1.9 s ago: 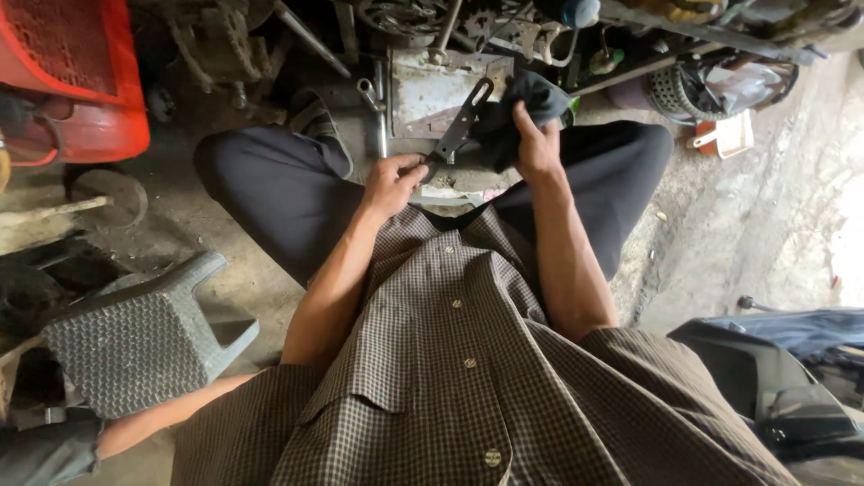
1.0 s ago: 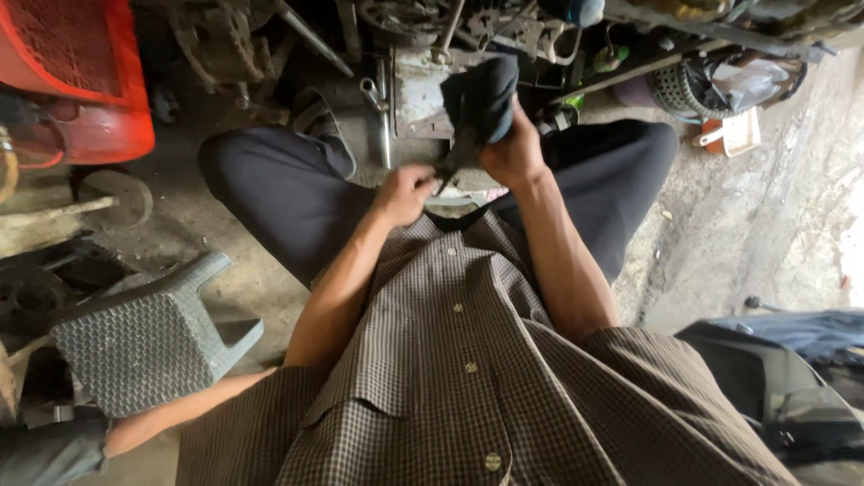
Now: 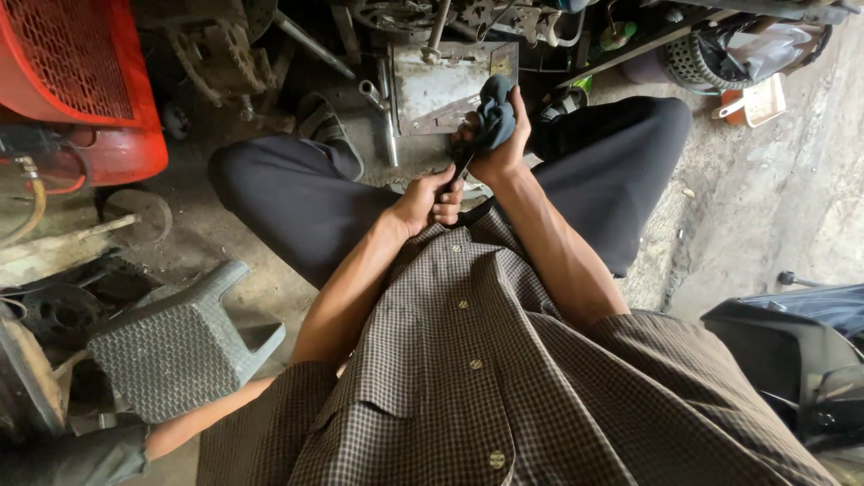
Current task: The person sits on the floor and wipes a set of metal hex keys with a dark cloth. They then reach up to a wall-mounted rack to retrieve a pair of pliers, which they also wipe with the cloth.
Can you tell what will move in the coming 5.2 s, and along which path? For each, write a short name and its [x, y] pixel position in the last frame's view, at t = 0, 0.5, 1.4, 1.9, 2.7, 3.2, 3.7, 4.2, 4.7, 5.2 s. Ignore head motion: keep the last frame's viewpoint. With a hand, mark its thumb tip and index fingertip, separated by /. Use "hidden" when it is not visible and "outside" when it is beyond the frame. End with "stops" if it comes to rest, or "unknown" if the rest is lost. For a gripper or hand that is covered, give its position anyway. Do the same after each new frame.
flat slotted black metal bracket: [462, 162] [463, 169] [467, 164] [438, 170] [441, 161] [441, 163] [437, 165] [434, 166] [438, 156] [441, 181]
dark cloth: [493, 115] [529, 103] [489, 110] [464, 128] [504, 94] [464, 109] [466, 112] [442, 106] [477, 112] [466, 125]
left hand: [451, 164]/[449, 189] [439, 183]/[439, 208] [458, 182]/[451, 195] [439, 175]/[433, 185] [422, 176]/[425, 203] [431, 167]/[446, 195] [425, 169]/[428, 203] [424, 164]/[437, 201] [428, 170]/[432, 204] [437, 166]/[439, 202]
right hand: [521, 87]/[485, 108] [561, 83]/[528, 96] [509, 87]/[489, 97] [497, 102]/[473, 99] [503, 98]/[497, 90] [486, 97]/[458, 109] [467, 107]/[463, 108] [436, 113]/[446, 100] [504, 83]/[466, 94] [494, 87]/[465, 117]

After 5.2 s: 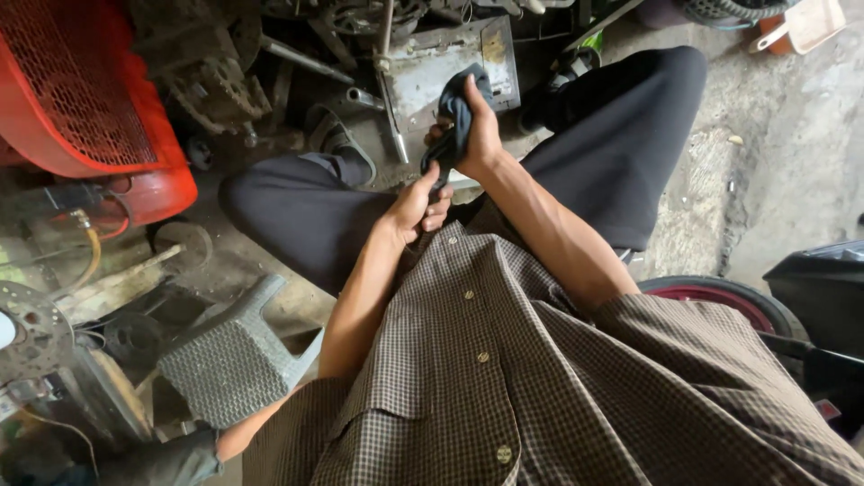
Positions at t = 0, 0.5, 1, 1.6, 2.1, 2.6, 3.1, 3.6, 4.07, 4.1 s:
flat slotted black metal bracket: [441, 175] [451, 167] [465, 184] [421, 153] [424, 162] [427, 157] [421, 164] [418, 151] [425, 161] [423, 161]
dark cloth: [456, 115] [499, 84] [480, 118] [428, 133] [427, 135] [430, 125] [424, 126] [455, 118] [443, 120] [443, 122]
left hand: [435, 162]/[442, 197] [435, 175]/[445, 213] [448, 184]/[441, 223] [408, 154]/[433, 189] [402, 156]/[434, 191] [414, 158]/[432, 184] [406, 154]/[426, 193] [409, 158]/[415, 201] [399, 156]/[429, 181] [402, 157]/[426, 180]
right hand: [478, 70]/[454, 107] [517, 56]/[482, 68] [487, 82]/[465, 120] [429, 130]/[421, 134] [423, 147]/[417, 130] [425, 133]/[422, 116] [421, 134]/[424, 101] [448, 125]/[441, 111] [434, 126]/[430, 116] [436, 124]/[433, 114]

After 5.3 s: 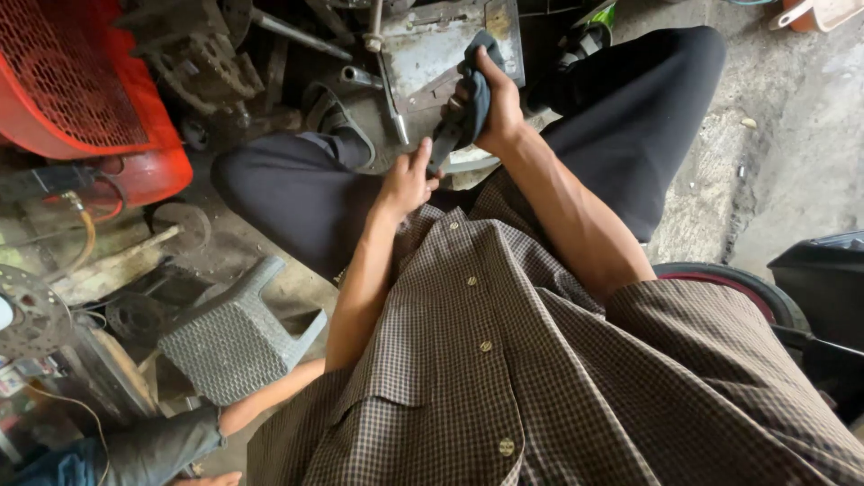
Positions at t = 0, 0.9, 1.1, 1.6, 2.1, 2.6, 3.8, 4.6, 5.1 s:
flat slotted black metal bracket: [444, 139] [418, 140] [417, 114] [418, 130] [405, 111] [390, 96] [419, 82] stops
dark cloth: [474, 92] [433, 97] [437, 94] [428, 84] [432, 74] [439, 91] [430, 110] [441, 114] [447, 100]
left hand: [425, 141]/[435, 170] [400, 133]/[432, 160] [399, 135]/[431, 161] [412, 133]/[427, 146] [397, 132]/[411, 162] [371, 132]/[407, 159] [415, 65]/[414, 72] [409, 63]/[404, 64] [401, 70]/[395, 72]
right hand: [485, 46]/[462, 72] [417, 98]/[416, 101] [423, 92]/[425, 76] [423, 92]/[423, 78] [429, 88]/[435, 80] [445, 79]/[430, 83] [415, 142]/[409, 107] [422, 139]/[417, 122] [431, 110]/[430, 107]

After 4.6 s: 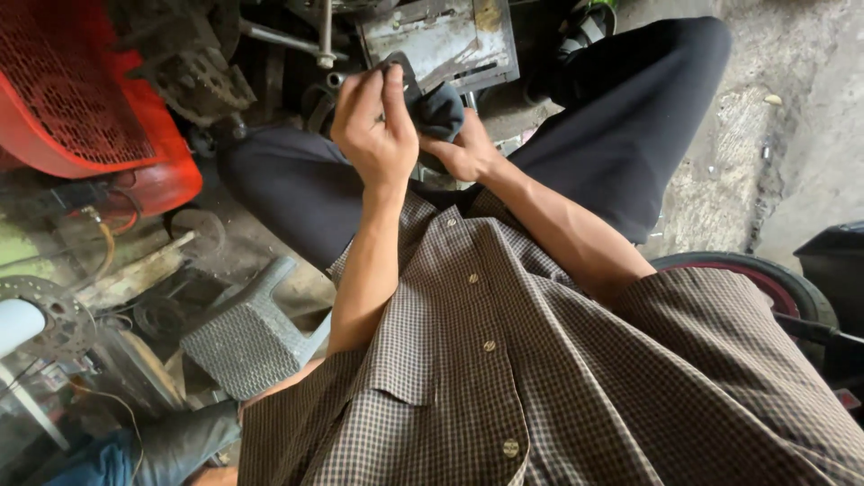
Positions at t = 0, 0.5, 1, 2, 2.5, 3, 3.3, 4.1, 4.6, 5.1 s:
flat slotted black metal bracket: [409, 89] [412, 87] [387, 86] [430, 94] [424, 81] [424, 116] [373, 104] [411, 127] [367, 133] [388, 137]
dark cloth: [437, 113] [442, 99] [502, 48] [459, 91] [458, 77] [440, 86] [473, 76] [442, 98] [443, 89] [451, 112]
left hand: [397, 67]/[392, 68] [389, 75]/[384, 77] [373, 82]/[369, 86] [401, 101]/[400, 101] [421, 105]/[415, 100] [441, 121]/[422, 104] [377, 100]/[364, 98] [425, 133]/[412, 114] [385, 143]/[383, 149] [378, 135]/[386, 119]
right hand: [418, 140]/[412, 122] [426, 110]/[425, 106] [533, 5]/[498, 18] [493, 33]/[448, 51] [456, 52]/[439, 65] [429, 75]/[418, 88] [477, 42]/[455, 64] [431, 86]/[416, 96] [427, 104]/[431, 102] [447, 103]/[437, 109]

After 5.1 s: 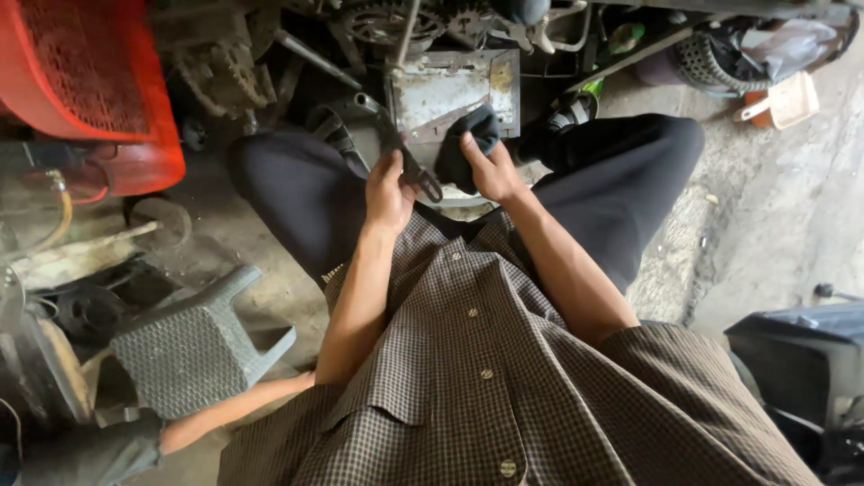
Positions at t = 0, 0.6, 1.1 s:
flat slotted black metal bracket: [402, 157] [440, 183] [439, 173]
dark cloth: [466, 146] [468, 116] [461, 120]
left hand: [394, 153]/[403, 140] [430, 176]/[433, 176] [424, 167]/[432, 163]
right hand: [465, 137]/[453, 141] [453, 122]/[454, 125] [449, 127]/[452, 130]

